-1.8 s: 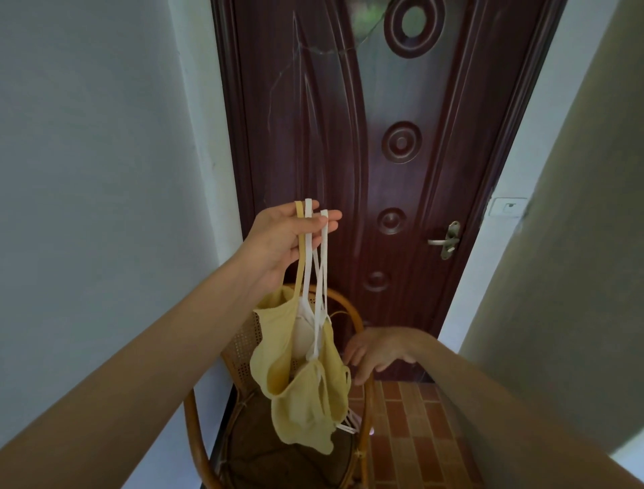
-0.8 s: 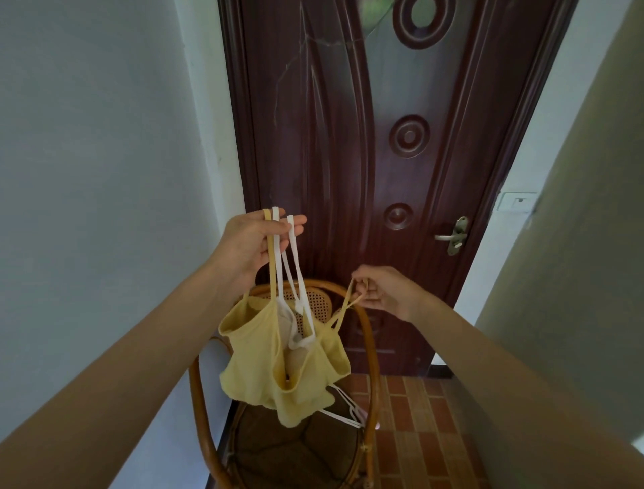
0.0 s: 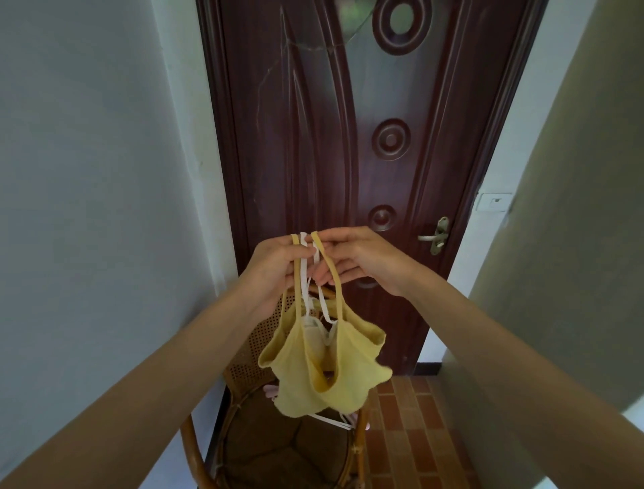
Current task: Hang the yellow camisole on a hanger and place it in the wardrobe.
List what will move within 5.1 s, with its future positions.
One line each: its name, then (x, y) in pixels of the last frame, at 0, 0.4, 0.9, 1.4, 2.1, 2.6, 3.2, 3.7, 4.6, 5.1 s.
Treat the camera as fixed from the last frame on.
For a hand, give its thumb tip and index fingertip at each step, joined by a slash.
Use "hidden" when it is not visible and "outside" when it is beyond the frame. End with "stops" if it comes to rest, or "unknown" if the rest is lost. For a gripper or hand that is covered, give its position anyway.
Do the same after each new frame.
yellow camisole with white straps: (322, 363) (281, 396) (265, 416) outside outside outside (261, 488) (255, 397) (297, 370) (275, 348)
black wire hanger: (293, 448) (293, 448) (293, 448) (293, 448) (293, 448) (290, 449) (268, 421) (274, 292) (360, 186) (365, 197)
left hand: (314, 250)/(325, 244) (303, 270)/(306, 258) (255, 348)/(262, 343) (247, 448)/(252, 443) (261, 480)/(265, 473) (265, 476)/(270, 468) (253, 459)/(255, 456) (250, 332)/(256, 330) (299, 234)/(306, 227) (278, 228)/(280, 214)
right hand: (321, 252)/(303, 247) (304, 279)/(294, 279) (269, 360)/(256, 360) (259, 463)/(246, 458) (292, 463)/(286, 463) (305, 459)/(310, 453) (281, 426)/(277, 433) (293, 300)/(293, 309) (385, 196)/(378, 210) (393, 199)/(388, 218)

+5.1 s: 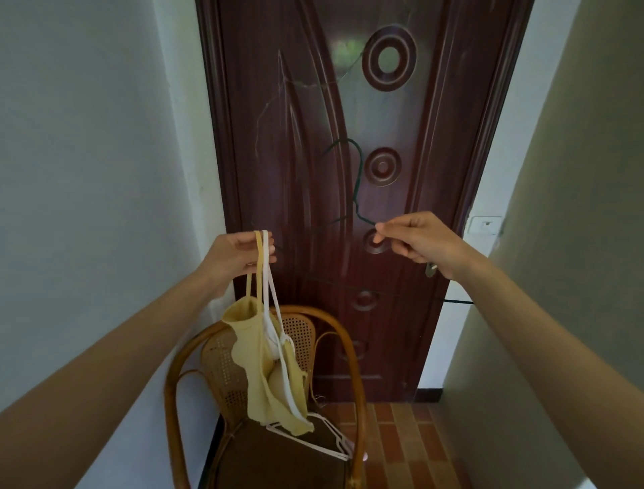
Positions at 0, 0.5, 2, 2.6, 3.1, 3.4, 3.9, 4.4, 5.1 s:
yellow camisole with white straps: (266, 368) (244, 374) (263, 381) (296, 385) (300, 406) (300, 391) (280, 396) (282, 398) (303, 383)
black wire hanger: (352, 222) (347, 224) (360, 227) (348, 222) (333, 227) (326, 227) (311, 224) (326, 227) (329, 222)
left hand: (271, 251)/(273, 237) (272, 274)/(272, 250) (273, 223)/(269, 224) (254, 224)/(252, 224) (238, 233)/(236, 230) (232, 236)/(230, 236) (220, 242)/(219, 242) (229, 245)/(227, 242) (238, 252)/(235, 252)
right hand: (378, 223)/(374, 241) (375, 226)/(371, 246) (283, 334)/(289, 310) (329, 361)/(343, 367) (369, 355)/(374, 353) (392, 354)/(388, 348) (394, 327)/(397, 333) (400, 298)/(390, 300) (383, 247)/(368, 253)

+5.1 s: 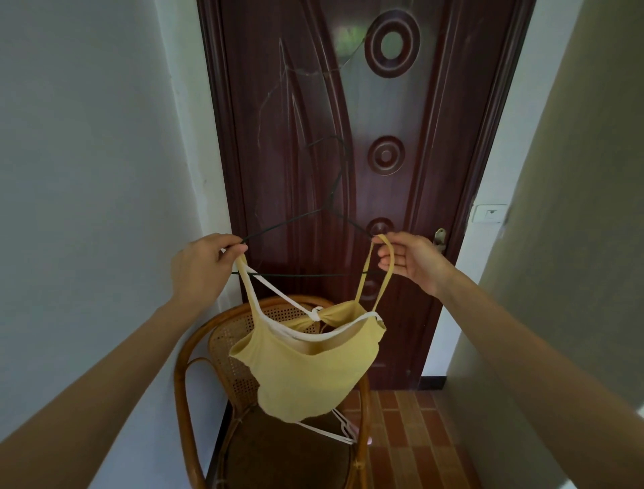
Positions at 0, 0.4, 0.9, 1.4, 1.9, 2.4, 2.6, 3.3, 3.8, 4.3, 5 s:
yellow camisole with white straps: (307, 367) (295, 373) (300, 352) (297, 374) (291, 355) (309, 366) (313, 371) (306, 354) (293, 353) (296, 359) (342, 343)
black wire hanger: (331, 210) (324, 201) (322, 184) (316, 183) (298, 190) (298, 195) (305, 196) (307, 192) (310, 197) (317, 199) (391, 204)
left hand: (241, 241)/(239, 241) (231, 228)/(231, 230) (227, 221)/(230, 223) (218, 221)/(221, 223) (202, 228)/(204, 229) (205, 232)/(207, 233) (210, 234)/(213, 233) (220, 235)/(220, 233) (221, 237)/(221, 235) (227, 234)/(229, 234) (305, 221)/(305, 221)
right hand: (385, 235)/(370, 241) (391, 254)/(372, 250) (380, 295)/(383, 317) (369, 324)/(369, 325) (403, 294)/(400, 291) (418, 246)/(418, 241) (419, 231)/(416, 229) (378, 196)/(368, 197) (362, 226)/(355, 207) (379, 232)/(380, 235) (448, 244)/(447, 250)

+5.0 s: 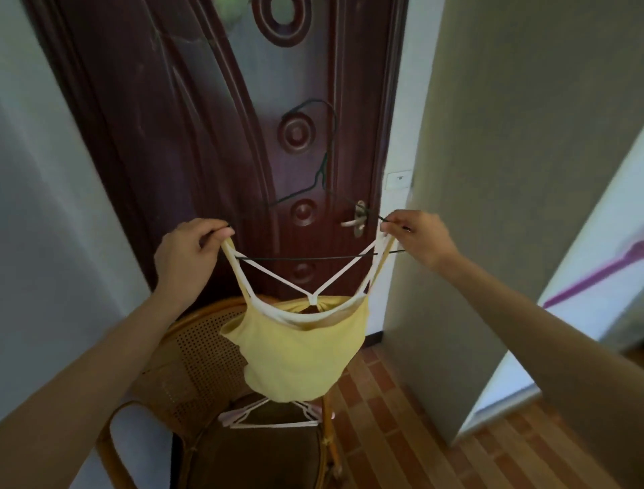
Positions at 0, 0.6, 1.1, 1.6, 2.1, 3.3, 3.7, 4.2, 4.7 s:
yellow camisole with white straps: (300, 351) (498, 359) outside outside outside outside outside outside outside
black wire hanger: (321, 192) (562, 190) outside outside outside outside outside outside outside
left hand: (228, 226)/(227, 225) (444, 214)/(441, 212) outside outside outside outside outside outside outside
right hand: (382, 223)/(381, 229) outside/(643, 257) outside outside outside outside outside outside outside

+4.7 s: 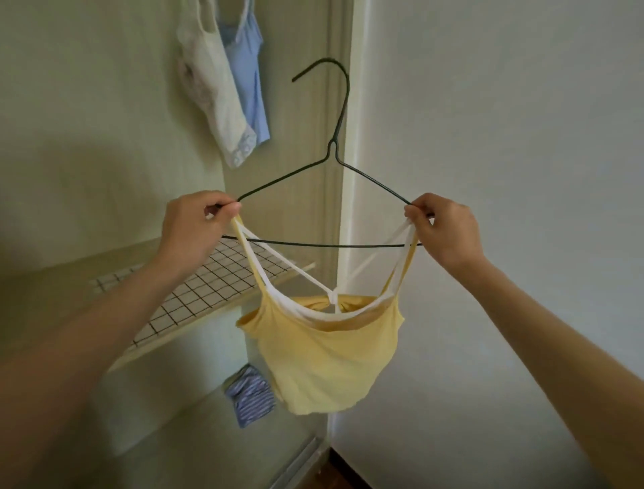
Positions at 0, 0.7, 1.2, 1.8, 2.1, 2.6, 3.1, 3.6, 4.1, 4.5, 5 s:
yellow camisole with white straps: (324, 358) (244, 268) (209, 218) (196, 195) (175, 155) (165, 123) (156, 118) (173, 94) (171, 83) (161, 87) (179, 88)
black wire hanger: (333, 163) outside outside outside outside outside outside outside outside outside outside
left hand: (237, 202)/(240, 201) (55, 22)/(70, 32) outside outside outside outside outside outside outside outside outside
right hand: (412, 207)/(408, 213) (314, 45)/(318, 65) outside outside outside outside outside outside outside outside outside

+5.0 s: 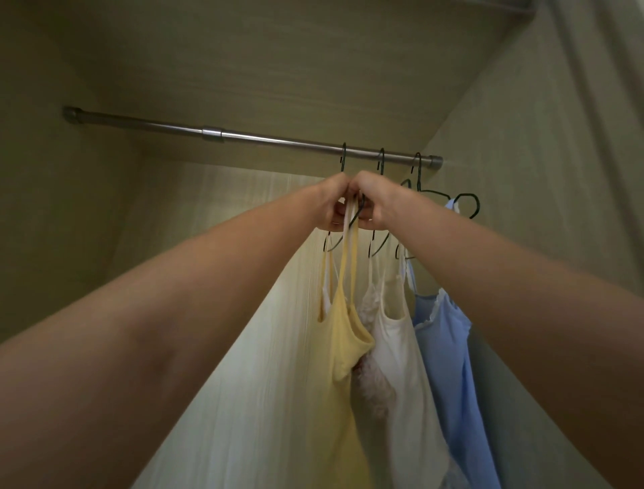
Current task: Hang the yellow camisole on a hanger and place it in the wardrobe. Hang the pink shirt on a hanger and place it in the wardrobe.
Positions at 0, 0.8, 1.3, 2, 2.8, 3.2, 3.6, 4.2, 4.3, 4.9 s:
yellow camisole with white straps: (337, 383) (342, 386) (339, 403) (339, 403) hidden hidden hidden hidden hidden hidden
black wire hanger: (344, 181) (352, 183) (337, 200) (337, 200) hidden hidden hidden hidden hidden hidden
left hand: (350, 196)/(360, 203) (361, 192)/(370, 204) (276, 205)/(289, 221) outside unknown
right hand: (351, 200)/(344, 197) (359, 193)/(357, 199) (362, 197)/(366, 197) (68, 290)/outside unknown

